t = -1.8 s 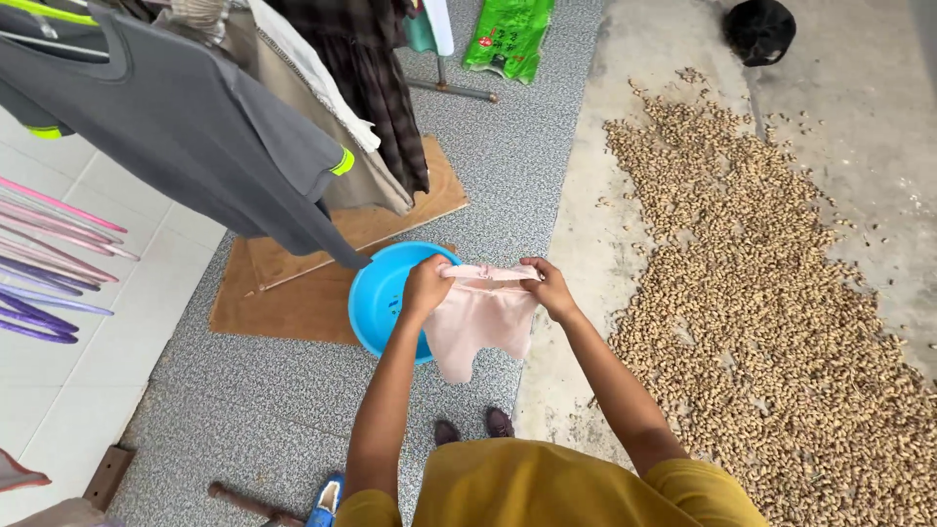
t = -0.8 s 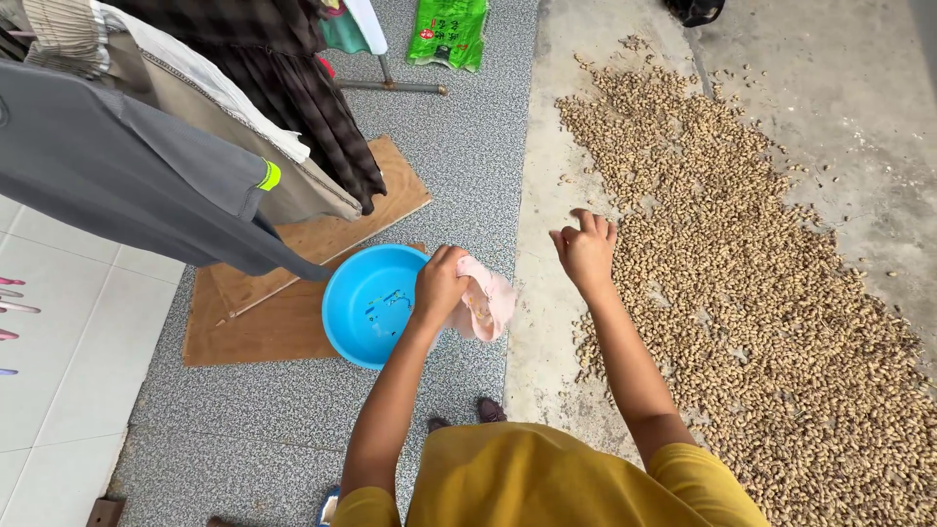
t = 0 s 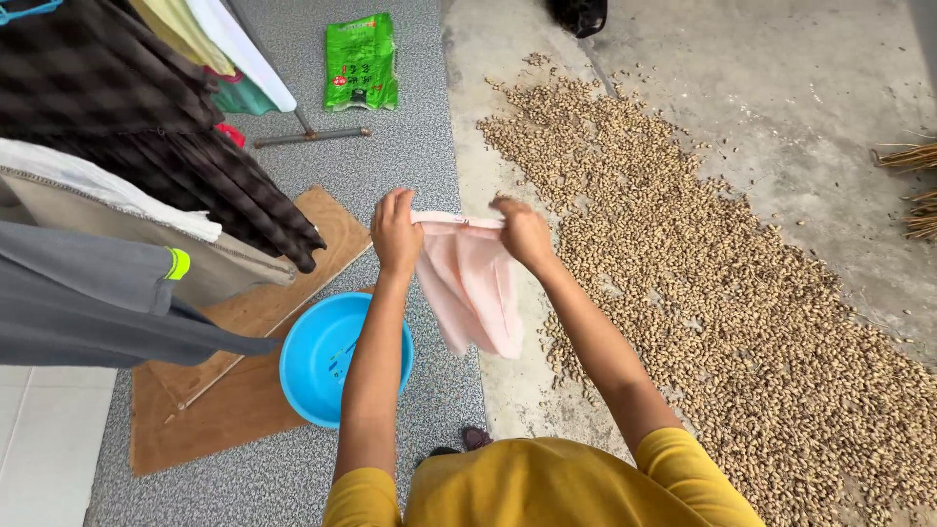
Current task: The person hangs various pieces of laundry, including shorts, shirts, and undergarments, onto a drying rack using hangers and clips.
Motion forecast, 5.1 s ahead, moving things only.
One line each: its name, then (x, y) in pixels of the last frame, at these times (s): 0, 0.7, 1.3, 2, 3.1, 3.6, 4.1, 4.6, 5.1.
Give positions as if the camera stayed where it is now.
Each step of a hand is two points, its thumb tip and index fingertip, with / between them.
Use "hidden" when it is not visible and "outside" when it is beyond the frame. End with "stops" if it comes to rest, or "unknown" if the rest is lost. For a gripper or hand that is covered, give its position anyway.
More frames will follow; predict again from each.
pale pink ruffled shirt: (468, 278) (484, 329) (419, 181) (353, 36) outside outside outside outside outside
left hand: (416, 220)/(411, 199) (459, 283)/(460, 273) (391, 165)/(390, 164) (290, 19)/(292, 17) outside outside outside outside (247, 13)/(225, 6)
right hand: (508, 230)/(498, 207) (511, 279)/(506, 271) (438, 157)/(430, 143) outside outside outside outside outside outside

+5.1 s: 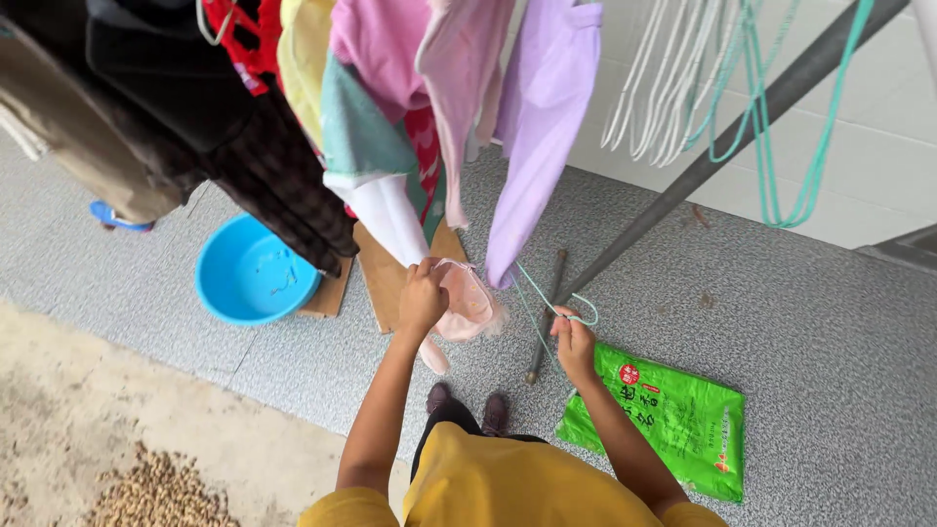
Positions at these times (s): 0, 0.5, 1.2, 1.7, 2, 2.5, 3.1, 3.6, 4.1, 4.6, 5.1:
pale pink ruffled shirt: (463, 305) (356, 346) (261, 375) (255, 367) (278, 366) (263, 383) (213, 389) (240, 394) (222, 380) (254, 369) (248, 349)
teal wire hanger: (549, 315) (354, 336) (224, 351) (220, 350) (214, 362) (199, 387) (137, 403) (164, 366) (184, 350) (203, 362) (212, 269)
left hand: (435, 290)/(448, 266) (313, 349)/(326, 322) (178, 384)/(182, 372) (176, 401)/(180, 388) (175, 399)/(182, 383) (179, 408)/(177, 383) (143, 401)/(156, 386) (138, 393)/(140, 385) (128, 390)/(112, 373) (146, 378)/(141, 370) (104, 297)/(48, 262)
right hand: (560, 320)/(555, 310) (388, 332)/(387, 326) (267, 338)/(271, 331) (292, 274)/(272, 305) (281, 277)/(271, 298) (263, 306)/(280, 308) (190, 372)/(164, 345) (183, 361)/(163, 343) (207, 335)/(209, 326) (222, 373)/(230, 365) (201, 298)/(205, 284)

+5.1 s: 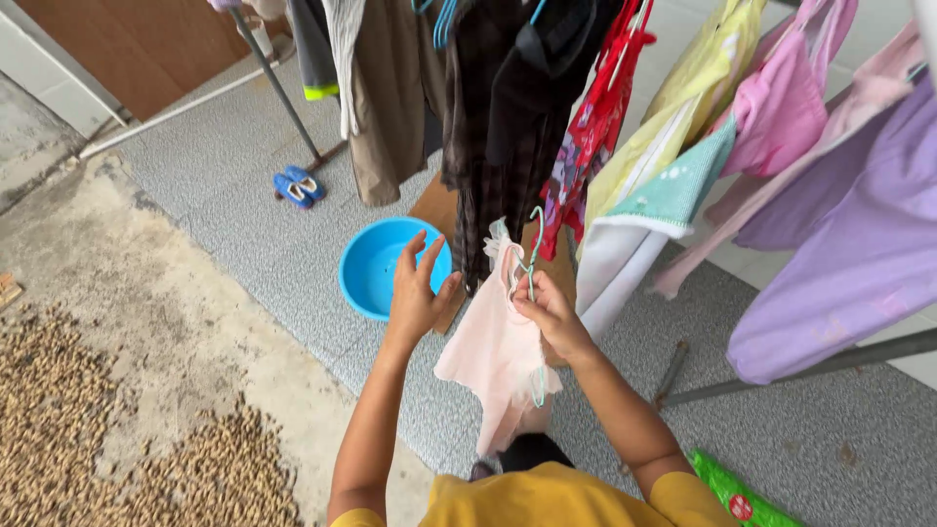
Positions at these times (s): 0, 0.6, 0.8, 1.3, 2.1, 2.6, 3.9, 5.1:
pale pink ruffled shirt: (498, 351) (534, 228) (573, 231) (743, 375) outside (805, 194) (804, 170) (804, 170)
teal wire hanger: (530, 278) (582, 140) (647, 157) (877, 314) outside outside outside outside
dusty pink shirt on hanger: (791, 168) (791, 168) (791, 168) (791, 168) (936, 126) (790, 93) (778, 77) (778, 77)
pink and teal top on hanger: (688, 183) (688, 183) (688, 183) (688, 183) (688, 183) (810, 83) (713, 107) (668, 132)
yellow garment on hanger: (674, 117) (674, 117) (674, 117) (674, 117) (674, 117) (674, 117) (655, 120) (591, 74)
red patterned dress on hanger: (589, 132) (589, 132) (589, 132) (589, 132) (589, 132) (589, 132) (672, 52) outside
left hand: (460, 277)/(441, 238) (547, 139)/(550, 97) (605, 145)/(616, 104) (790, 217)/(823, 180) (915, 135)/(901, 134) (773, 83)/(767, 78) (676, 10)/(688, 1) (643, 12)/outside
right hand: (518, 300)/(519, 288) (574, 195)/(571, 183) (626, 221)/(620, 211) (830, 375)/(804, 354) outside (923, 99)/(912, 84) (717, 46)/(753, 30) (754, 85)/(780, 58)

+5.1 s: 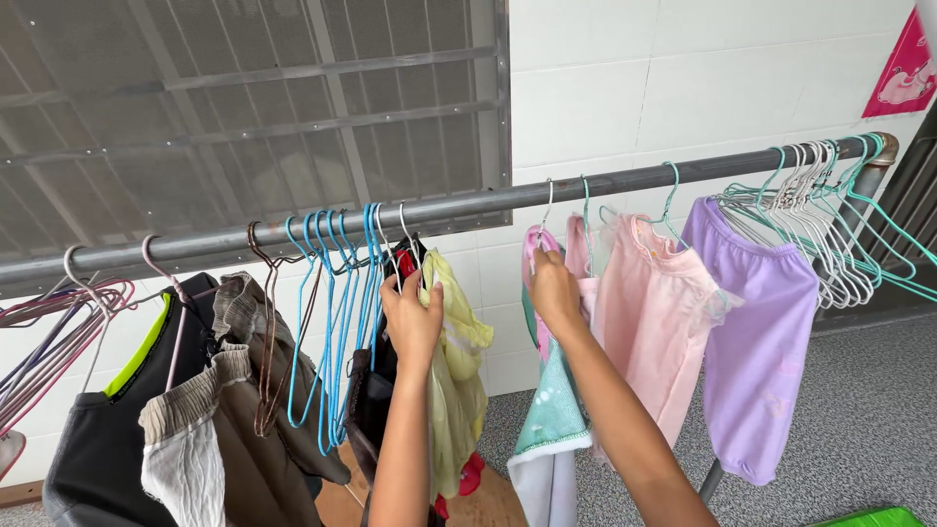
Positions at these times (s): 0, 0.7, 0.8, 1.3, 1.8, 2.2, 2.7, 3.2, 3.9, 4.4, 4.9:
pink and teal top on hanger: (553, 366) (542, 381) (538, 387) (533, 374) (533, 374) (533, 374) (533, 374) (533, 374) (570, 388) (569, 376) (494, 435)
yellow garment on hanger: (454, 366) (452, 393) (452, 393) (452, 393) (452, 393) (452, 393) (452, 393) (451, 404) (503, 355) (512, 391) (448, 388)
red patterned dress on hanger: (403, 278) (381, 418) stops
black shorts on blue hanger: (373, 381) (373, 381) (373, 381) (388, 377) (305, 405) (316, 392) (347, 382) (334, 369) (381, 369) (341, 370) (218, 472)
dark plaid trousers on hanger: (366, 432) (366, 432) (366, 432) (411, 475) (348, 505) (345, 510) (322, 465) (305, 475) stops
bunch of blue hangers: (334, 322) (355, 304) (348, 309) (357, 305) (258, 327) (257, 313) (235, 285) (219, 340) stops
gray neon-trimmed shirt on hanger: (117, 425) (117, 425) (117, 425) (117, 425) (117, 425) (117, 425) (117, 425) (117, 425) (117, 425) (117, 425) (58, 467)
bunch of brown hangers: (271, 329) (271, 329) (271, 329) (271, 329) (271, 329) (271, 329) (185, 331) stops
left hand: (437, 287)/(417, 272) (357, 321)/(329, 307) (368, 314)/(339, 302) (377, 304)/(371, 313) (270, 323)/(266, 341) (294, 320)/(282, 321) (258, 310)/(256, 318) (366, 319)/(344, 309) (375, 313)/(348, 292) (341, 337)/(313, 318) (83, 496)/(61, 483)
right hand: (538, 274)/(537, 251) (526, 272)/(519, 249) (489, 273)/(482, 253) (378, 275)/(390, 257) (279, 295)/(275, 282) (310, 287)/(315, 264) (347, 284)/(354, 256) (447, 286)/(445, 252) (531, 276)/(532, 256) (496, 299)/(494, 277) (307, 396)/(296, 383)

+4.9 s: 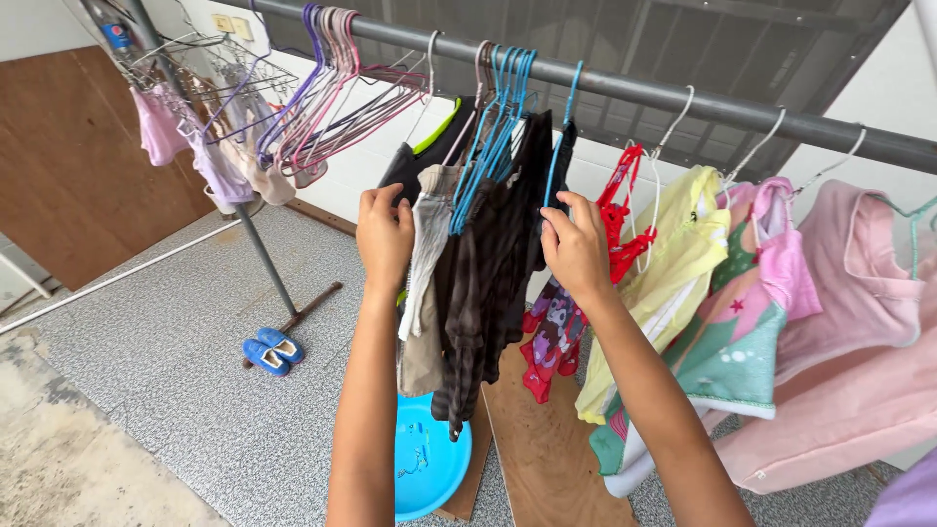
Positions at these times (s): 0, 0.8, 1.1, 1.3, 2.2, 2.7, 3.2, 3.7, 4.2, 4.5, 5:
black shorts on blue hanger: (549, 205) (436, 195) (436, 195) (436, 195) (436, 195) (535, 218) (555, 209) stops
bunch of blue hangers: (490, 146) (490, 146) (490, 146) (490, 146) (490, 146) (490, 146) (524, 156) (478, 143) (481, 139) (478, 138) (452, 131)
khaki shorts on hanger: (425, 278) (474, 265) (450, 265) (435, 263) (440, 258) (456, 261) (444, 251) (413, 241) stops
gray neon-trimmed shirt on hanger: (410, 176) (434, 224) (413, 218) (393, 222) (384, 187) (384, 187) (384, 187) (384, 187) (404, 203) (388, 204) (377, 154)
bunch of pink and purple hangers: (334, 102) (334, 102) (334, 102) (334, 102) (334, 102) (334, 102) (334, 102) (334, 102) (334, 102) (303, 93) (226, 66)
left hand: (406, 203)/(399, 189) (435, 163)/(435, 173) (405, 155)/(406, 163) (395, 155)/(392, 162) (464, 181)/(442, 154) (460, 196)/(461, 175) (455, 188)/(456, 156) (439, 173)/(434, 152) (392, 150)/(390, 143) (364, 139)/(363, 132) (408, 165)/(397, 138)
right hand: (546, 223)/(544, 209) (495, 161)/(508, 150) (473, 153)/(482, 141) (461, 155)/(471, 143) (507, 202)/(508, 189) (589, 218)/(598, 197) (538, 180)/(570, 149) (503, 165)/(526, 131) (533, 158)/(535, 144) (535, 160)/(537, 150) (532, 187)/(548, 166)

